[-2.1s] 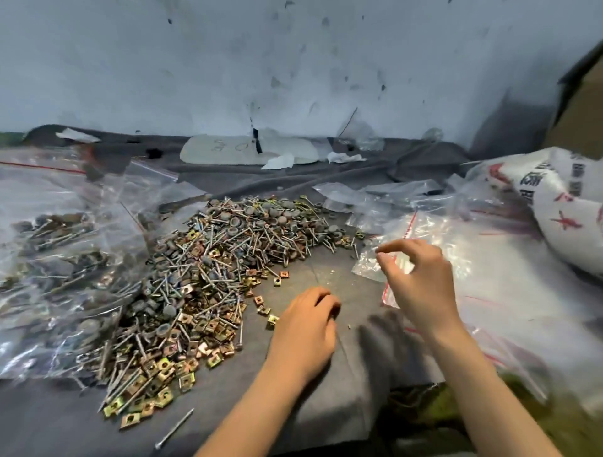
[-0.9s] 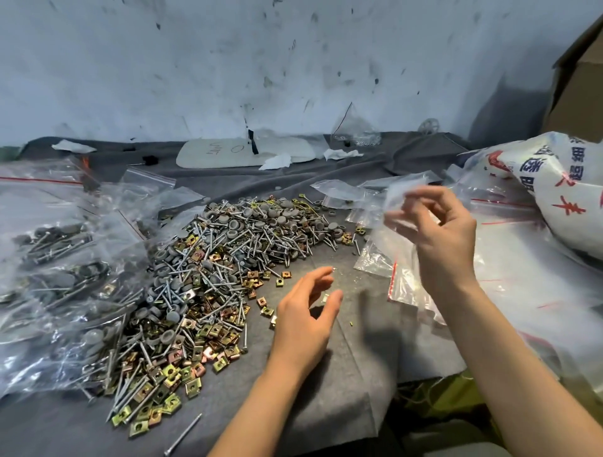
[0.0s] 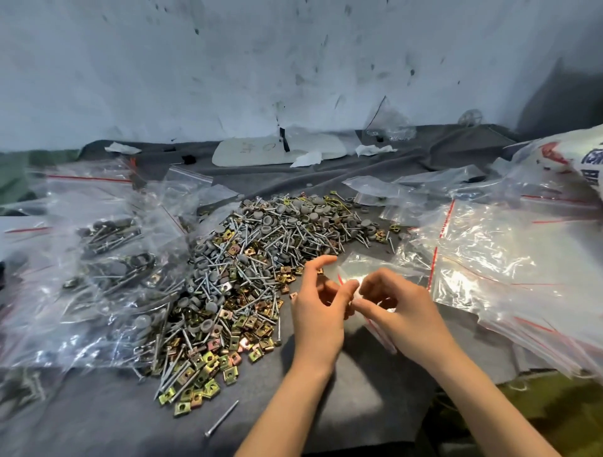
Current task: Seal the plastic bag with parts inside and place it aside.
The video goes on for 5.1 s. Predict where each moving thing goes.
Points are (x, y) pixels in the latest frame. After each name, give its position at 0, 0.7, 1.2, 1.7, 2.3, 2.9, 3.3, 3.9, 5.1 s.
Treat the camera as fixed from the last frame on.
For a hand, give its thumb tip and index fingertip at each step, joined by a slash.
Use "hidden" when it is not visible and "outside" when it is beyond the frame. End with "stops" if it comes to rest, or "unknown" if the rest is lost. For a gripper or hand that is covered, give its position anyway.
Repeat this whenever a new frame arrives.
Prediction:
clear zip bag with red seal: (369, 283) (362, 283) (349, 278) (363, 273) (359, 282) (343, 284) (331, 294) stops
left hand: (353, 281)/(341, 257) (351, 295)/(366, 290) (344, 274)/(359, 286) (330, 284)/(327, 259) (328, 288)/(345, 281) (324, 292)/(324, 304) (307, 296)/(314, 287) (269, 275)/(268, 265) (308, 264)/(317, 234)
right hand: (350, 302)/(361, 298) (367, 268)/(367, 280) (356, 287)/(354, 281) (363, 288)/(370, 287) (377, 280)/(382, 285) (348, 292)/(354, 276) (348, 304)/(351, 308) (363, 296)/(360, 295) (362, 298)/(361, 296)

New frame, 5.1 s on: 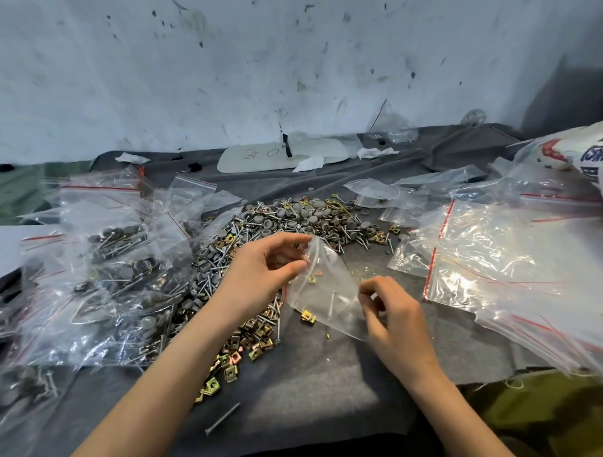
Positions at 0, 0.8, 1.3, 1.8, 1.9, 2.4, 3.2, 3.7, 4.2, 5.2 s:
clear zip bag with red seal: (327, 290) (331, 285) (326, 286) (327, 286) (327, 285) (327, 286) (335, 290) (336, 278) (333, 278) (332, 288)
silver screw: hidden (273, 269) (300, 256) (339, 315) (339, 314) (339, 315) hidden hidden hidden hidden
left hand: (305, 265)/(313, 236) (271, 269)/(274, 263) (297, 265)/(305, 247) (277, 302)/(278, 293) (276, 300)/(277, 295) (282, 254)/(281, 231) (318, 310)/(334, 253) (299, 255)/(309, 228) (283, 318)/(282, 309) (301, 276)/(310, 257)
right hand: (360, 298)/(358, 296) (362, 295)/(360, 294) (362, 298)/(360, 295) (363, 296)/(361, 293) (363, 296)/(361, 293) (362, 297)/(361, 294) (369, 291)/(367, 289) (370, 289)/(369, 285) (370, 292)/(370, 288) (365, 296)/(362, 292)

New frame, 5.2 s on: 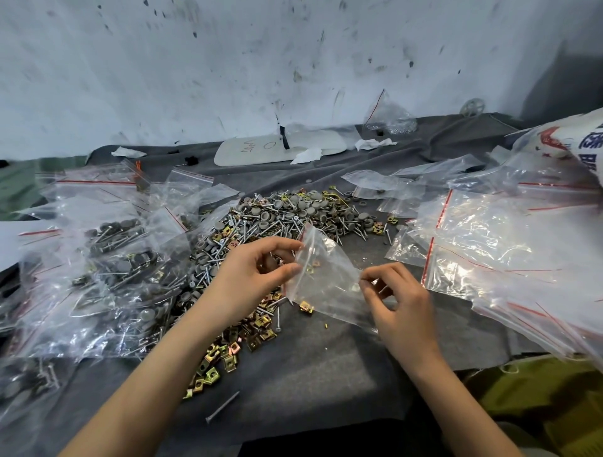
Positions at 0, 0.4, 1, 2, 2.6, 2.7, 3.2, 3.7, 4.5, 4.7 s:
clear zip bag with red seal: (330, 278) (329, 274) (328, 271) (331, 273) (331, 273) (330, 273) (332, 274) (334, 270) (353, 252) (357, 258)
left hand: (298, 266)/(307, 247) (276, 261)/(280, 261) (278, 258)/(275, 261) (305, 252)/(311, 250) (291, 293)/(286, 294) (285, 274)/(285, 277) (306, 272)/(307, 272) (309, 267)/(308, 278) (351, 231)/(343, 234) (352, 249)/(360, 245)
right hand: (362, 285)/(360, 281) (365, 283)/(362, 280) (364, 284)/(362, 280) (365, 282)/(362, 277) (365, 282)/(363, 278) (365, 283)/(363, 277) (365, 283)/(362, 278) (365, 279)/(364, 275) (357, 279)/(362, 274) (361, 275)/(375, 252)

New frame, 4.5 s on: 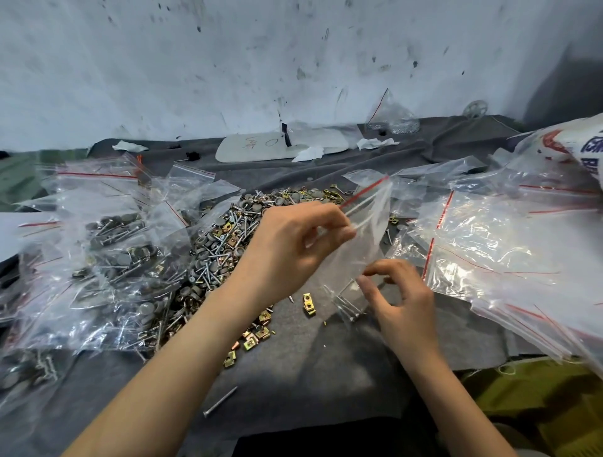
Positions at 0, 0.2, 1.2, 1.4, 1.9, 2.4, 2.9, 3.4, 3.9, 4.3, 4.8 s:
clear zip bag with red seal: (353, 250) (358, 257) (368, 239) (331, 267) (334, 268) (335, 268) (346, 269) (325, 265) (320, 266) stops
left hand: (353, 229)/(344, 232) (353, 247)/(361, 244) (310, 230)/(319, 196) (250, 261)/(260, 248) (246, 322)/(251, 316) (280, 326)/(280, 309) (299, 327)/(303, 311) (327, 294)/(332, 283) (328, 304)/(332, 283) (332, 302)/(333, 286) (328, 296)/(336, 291)
right hand: (356, 277)/(362, 272) (361, 273)/(375, 251) (405, 247)/(404, 237) (362, 268)/(358, 262) (364, 271)/(361, 267) (366, 268)/(362, 264) (382, 283)/(370, 283) (340, 298)/(340, 286) (338, 306)/(339, 291) (340, 302)/(338, 288) (344, 301)/(343, 303)

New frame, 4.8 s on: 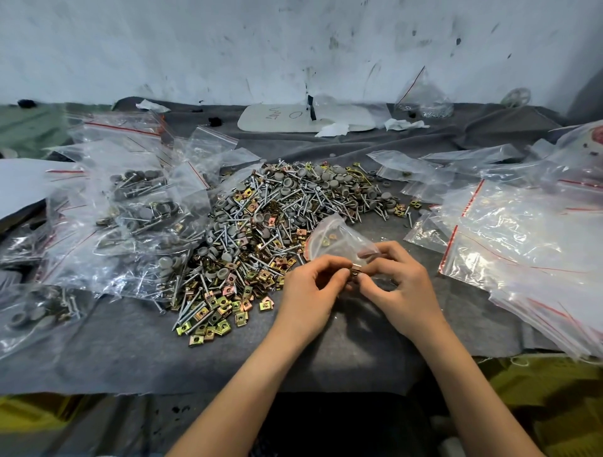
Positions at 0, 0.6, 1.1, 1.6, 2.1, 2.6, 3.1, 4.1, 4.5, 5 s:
clear zip bag with red seal: (339, 242) (332, 248) (335, 248) (332, 246) (334, 238) (338, 247) (339, 251) (358, 242) stops
square copper clip nut: (355, 269) (351, 274) (349, 284) (347, 294) (345, 304) (345, 304) (345, 304) (347, 307) hidden hidden
left hand: (344, 270)/(353, 266) (343, 270)/(348, 272) (342, 266)/(344, 276) (338, 261)/(341, 274) (329, 250)/(338, 257) (302, 226)/(307, 238) (312, 245)/(314, 249) (348, 303)/(354, 291) (301, 220)/(307, 213) (312, 205)/(324, 194)
right hand: (359, 277)/(359, 279) (350, 280)/(352, 285) (349, 281)/(350, 270) (348, 283)/(356, 284) (376, 267)/(370, 257) (378, 267)/(375, 249) (381, 268)/(374, 257) (399, 258)/(398, 251) stops

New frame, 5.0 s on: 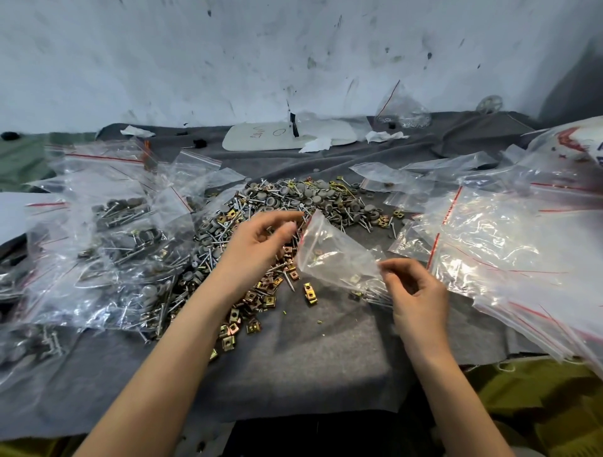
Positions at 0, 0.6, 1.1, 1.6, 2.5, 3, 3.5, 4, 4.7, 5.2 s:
left hand: (293, 224)/(304, 213) (299, 270)/(303, 256) (290, 243)/(294, 235) (298, 232)/(302, 228) (299, 260)/(300, 250) (291, 225)/(296, 225) (305, 258)/(300, 254) (299, 221)/(303, 218) (314, 251)/(312, 251) (314, 253)/(304, 261)

